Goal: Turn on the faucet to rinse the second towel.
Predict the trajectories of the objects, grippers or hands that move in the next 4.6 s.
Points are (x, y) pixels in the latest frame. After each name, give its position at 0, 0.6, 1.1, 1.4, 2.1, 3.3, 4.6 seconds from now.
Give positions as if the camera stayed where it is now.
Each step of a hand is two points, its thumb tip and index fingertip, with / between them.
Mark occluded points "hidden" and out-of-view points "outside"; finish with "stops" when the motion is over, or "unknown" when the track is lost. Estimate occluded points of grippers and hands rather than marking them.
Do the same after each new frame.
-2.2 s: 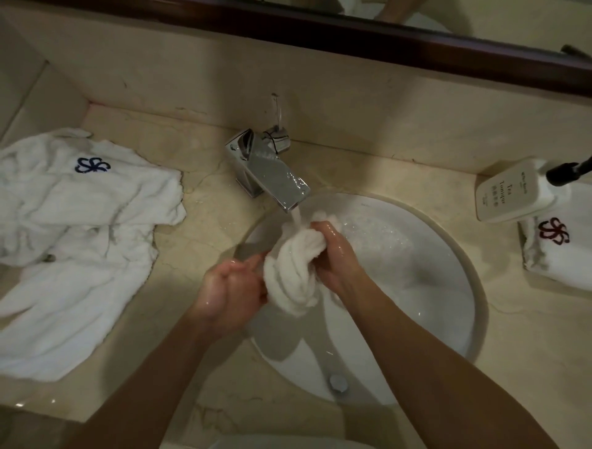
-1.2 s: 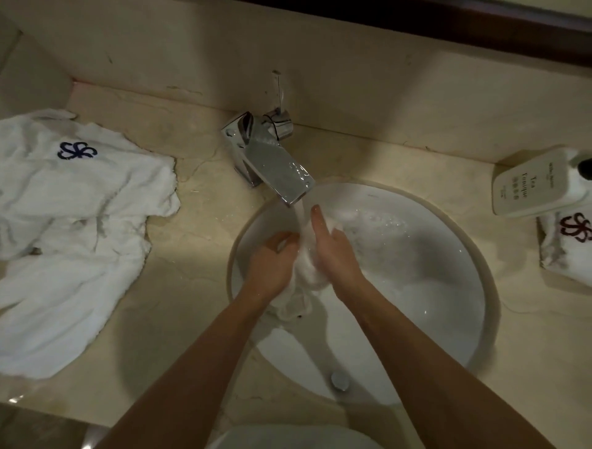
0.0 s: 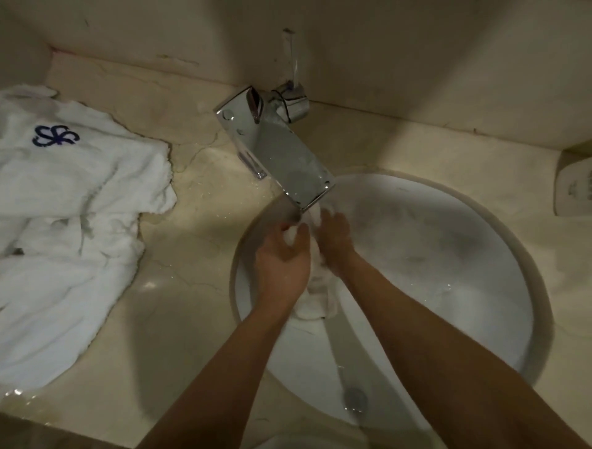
wet white towel with red flower emblem: (314, 273) (306, 242) (294, 244) (298, 249) (301, 242) (330, 251) (424, 270)
left hand: (301, 223)/(296, 222) (321, 232)/(315, 232) (314, 239)/(303, 236) (299, 229)/(295, 217) (310, 240)/(298, 206) (334, 272)/(324, 237) (375, 246)/(456, 275)
right hand: (320, 216)/(323, 215) (308, 216)/(306, 217) (308, 258)/(309, 246) (299, 230)/(314, 224) (307, 241)/(318, 223) (348, 271)/(348, 245) (345, 318)/(389, 267)

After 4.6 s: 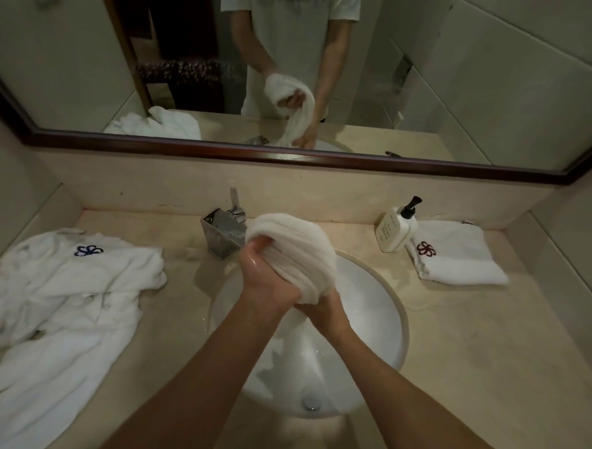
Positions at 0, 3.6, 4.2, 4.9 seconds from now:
wet white towel with red flower emblem: (298, 252) (270, 290) (258, 298) (256, 300)
left hand: (270, 230)/(285, 224) (248, 279)/(261, 285) (245, 290)/(250, 285) (242, 302)/(251, 288)
right hand: (279, 298)/(300, 279) (257, 288)/(269, 274) (238, 269)/(247, 278) (249, 276)/(255, 280)

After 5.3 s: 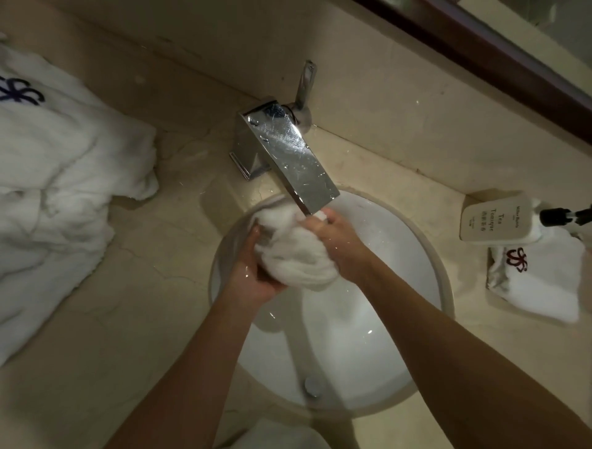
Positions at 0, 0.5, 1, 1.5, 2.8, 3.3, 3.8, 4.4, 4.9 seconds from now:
wet white towel with red flower emblem: (296, 252) (286, 247) (283, 251) (285, 249) (281, 252) (305, 268) (293, 266) (273, 235) (311, 249)
left hand: (265, 220)/(294, 230) (278, 211)/(297, 217) (268, 228)/(278, 238) (280, 240)/(284, 242) (260, 207)/(287, 229) (278, 214)/(301, 221) (281, 219)/(280, 226) (253, 222)/(271, 221) (289, 221)/(289, 223)
right hand: (296, 219)/(297, 226) (282, 231)/(293, 225) (305, 212)/(305, 216) (314, 237)/(313, 240) (257, 225)/(264, 237) (307, 245)/(292, 261) (294, 249)/(290, 268) (264, 245)/(285, 225) (320, 229)/(310, 263)

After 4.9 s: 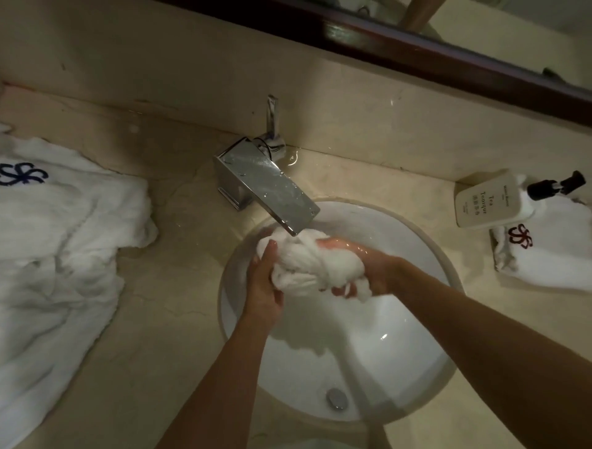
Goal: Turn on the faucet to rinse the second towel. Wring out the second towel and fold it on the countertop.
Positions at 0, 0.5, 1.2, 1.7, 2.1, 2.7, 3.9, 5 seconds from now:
wet white towel with red flower emblem: (310, 264) (303, 267) (280, 261) (325, 265) (342, 270) (397, 311) (386, 336) (454, 315)
left hand: (283, 241)/(287, 241) (283, 240)/(292, 248) (261, 257)/(283, 248) (315, 229)/(311, 246) (311, 150)/(295, 126) (302, 147)/(270, 132) (382, 273)/(377, 276) (492, 337)/(465, 281)
right hand: (313, 244)/(311, 278) (294, 303)/(308, 274) (283, 267)/(287, 240) (330, 279)/(331, 240) (348, 291)/(350, 255) (403, 325)/(404, 284) (393, 358)/(371, 365) (467, 289)/(442, 288)

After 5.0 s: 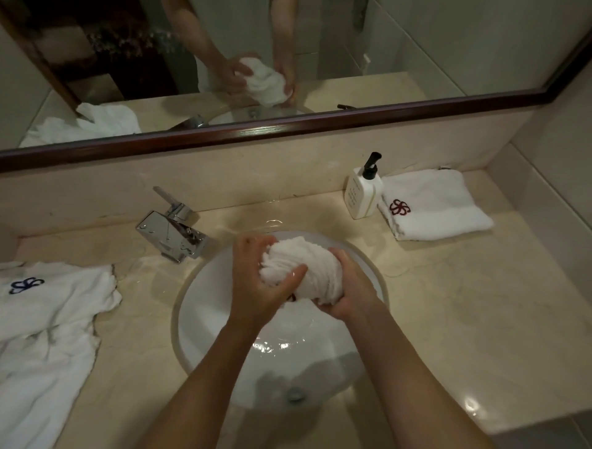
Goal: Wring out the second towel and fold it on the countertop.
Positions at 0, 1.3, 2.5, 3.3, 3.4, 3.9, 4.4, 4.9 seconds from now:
wet white towel with red flower emblem: (303, 268) (304, 258) (292, 261) (283, 261) (284, 260) (294, 263) (285, 248) (278, 249)
left hand: (304, 266)/(279, 239) (300, 243)/(290, 221) (274, 242)/(273, 238) (272, 254)/(288, 249) (271, 249)/(287, 247) (290, 245)/(281, 220) (249, 231)/(268, 226) (251, 250)/(259, 238)
right hand: (319, 251)/(312, 259) (312, 250)/(302, 265) (316, 228)/(308, 239) (296, 208)/(298, 226) (306, 211)/(305, 230) (307, 260)/(299, 269) (321, 234)/(318, 253) (314, 224)/(314, 248)

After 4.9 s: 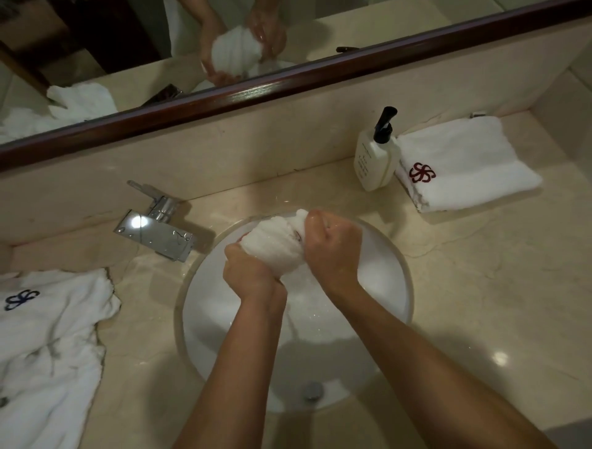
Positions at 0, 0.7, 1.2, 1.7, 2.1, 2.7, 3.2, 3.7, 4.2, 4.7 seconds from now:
wet white towel with red flower emblem: (276, 244) (287, 259) (362, 308) outside outside outside outside outside outside outside
left hand: (245, 245)/(253, 231) (253, 251)/(264, 244) (325, 283)/(343, 271) outside outside outside outside outside outside outside
right hand: (315, 211)/(318, 242) (329, 226)/(335, 257) (402, 291)/(398, 280) outside outside outside outside unknown

